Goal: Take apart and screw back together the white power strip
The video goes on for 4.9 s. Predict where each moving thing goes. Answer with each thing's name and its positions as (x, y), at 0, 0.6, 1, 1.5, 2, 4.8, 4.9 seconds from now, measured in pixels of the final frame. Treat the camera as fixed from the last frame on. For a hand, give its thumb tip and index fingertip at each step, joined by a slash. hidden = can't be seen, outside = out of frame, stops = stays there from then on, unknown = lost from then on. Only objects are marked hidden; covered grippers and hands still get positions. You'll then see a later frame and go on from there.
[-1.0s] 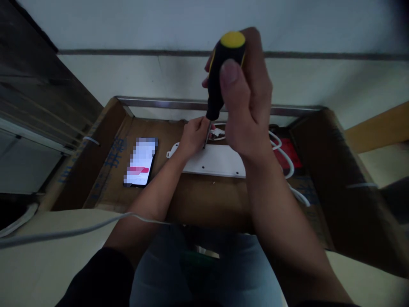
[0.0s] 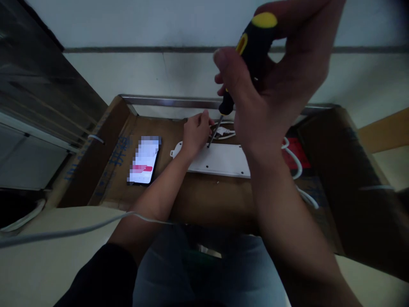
right hand: (229, 52)/(255, 32) (243, 49)/(234, 21) (228, 54)/(269, 23) (252, 34)/(241, 27) (243, 36)/(250, 24) outside/(220, 51) outside/(221, 51)

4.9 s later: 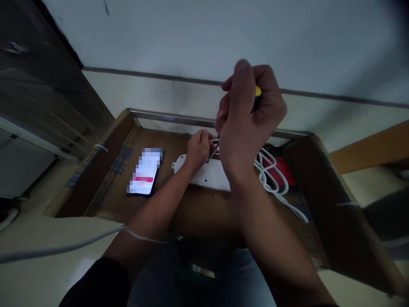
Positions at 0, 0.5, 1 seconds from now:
left hand: (210, 133)/(213, 140) (204, 126)/(210, 139) (202, 125)/(209, 138)
right hand: (237, 62)/(229, 98) (308, 16)/(272, 102) (284, 44)/(258, 104)

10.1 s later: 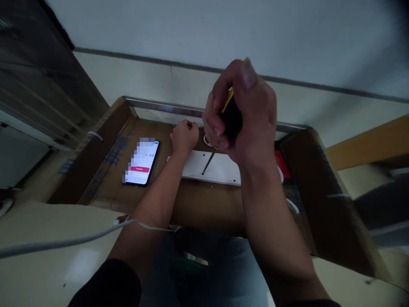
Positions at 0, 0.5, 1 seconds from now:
right hand: (219, 65)/(226, 112) (226, 66)/(239, 105) (233, 61)/(240, 106)

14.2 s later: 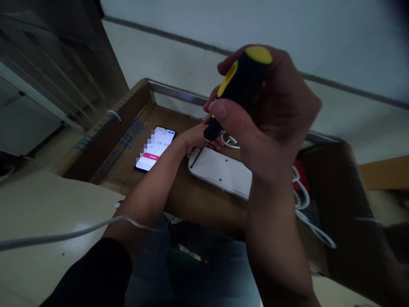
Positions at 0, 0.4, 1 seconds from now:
right hand: (206, 110)/(225, 63) (220, 132)/(211, 105) (212, 127)/(216, 133)

